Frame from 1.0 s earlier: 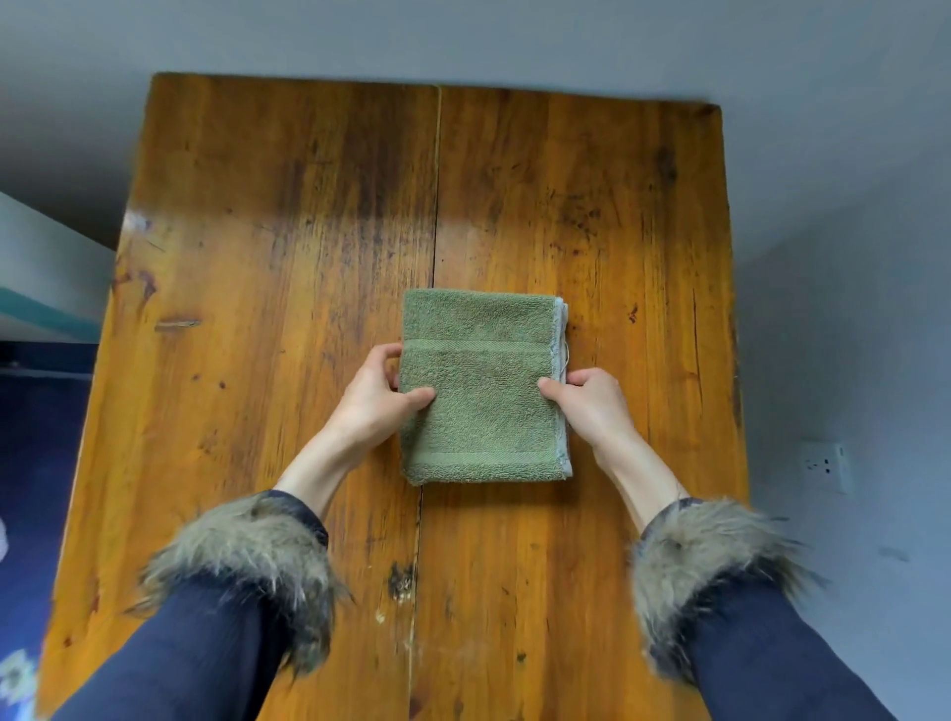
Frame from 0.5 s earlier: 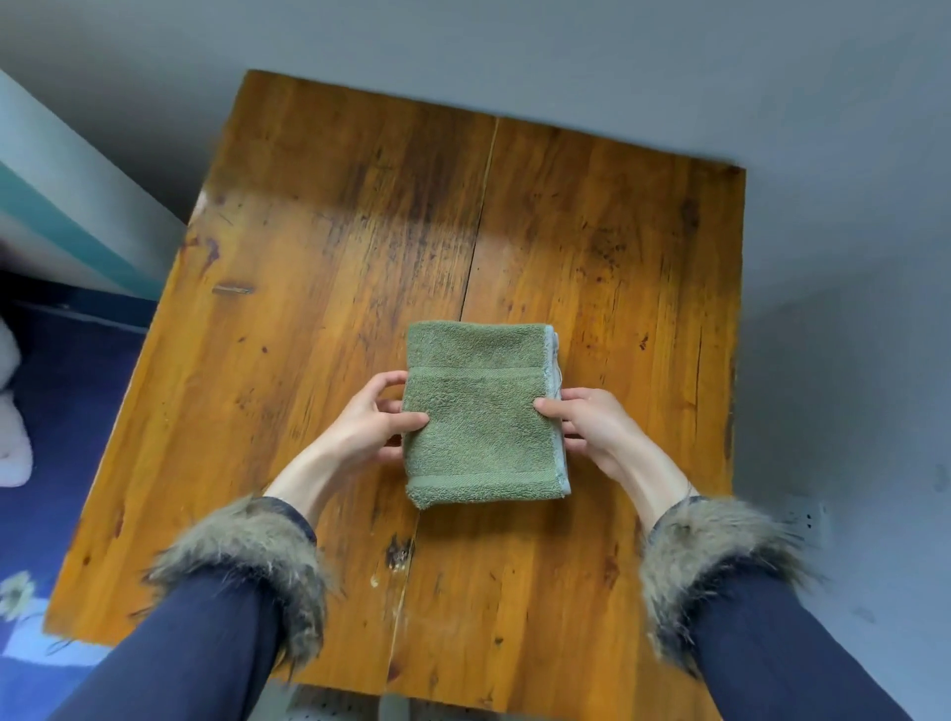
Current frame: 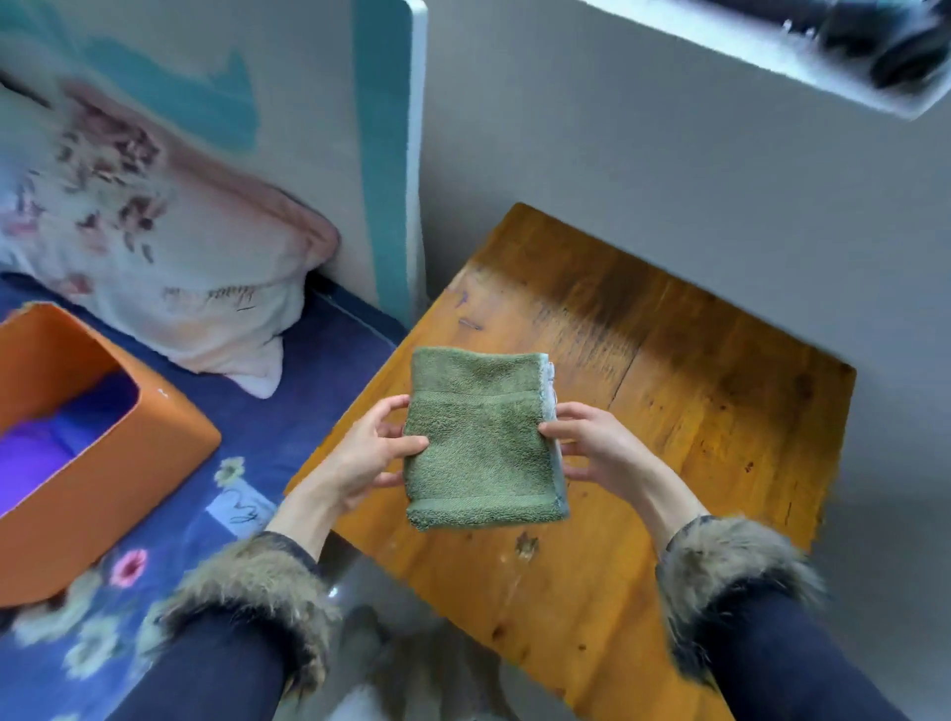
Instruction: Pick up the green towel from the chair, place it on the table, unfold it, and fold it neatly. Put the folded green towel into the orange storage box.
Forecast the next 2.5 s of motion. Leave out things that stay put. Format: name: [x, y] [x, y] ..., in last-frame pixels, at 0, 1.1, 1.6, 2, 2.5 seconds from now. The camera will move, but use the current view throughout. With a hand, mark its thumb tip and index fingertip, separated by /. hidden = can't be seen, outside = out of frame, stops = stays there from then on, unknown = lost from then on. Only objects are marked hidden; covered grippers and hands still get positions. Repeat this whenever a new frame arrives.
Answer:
folded green towel: [484, 439] outside outside [68, 420] [78, 415]
left hand: [428, 442]/[423, 399] outside outside [33, 448]/[18, 437] [81, 465]/[52, 430]
right hand: [536, 430]/[535, 414] outside [20, 395]/[22, 397] [94, 393]/[115, 381] [107, 417]/[72, 386]

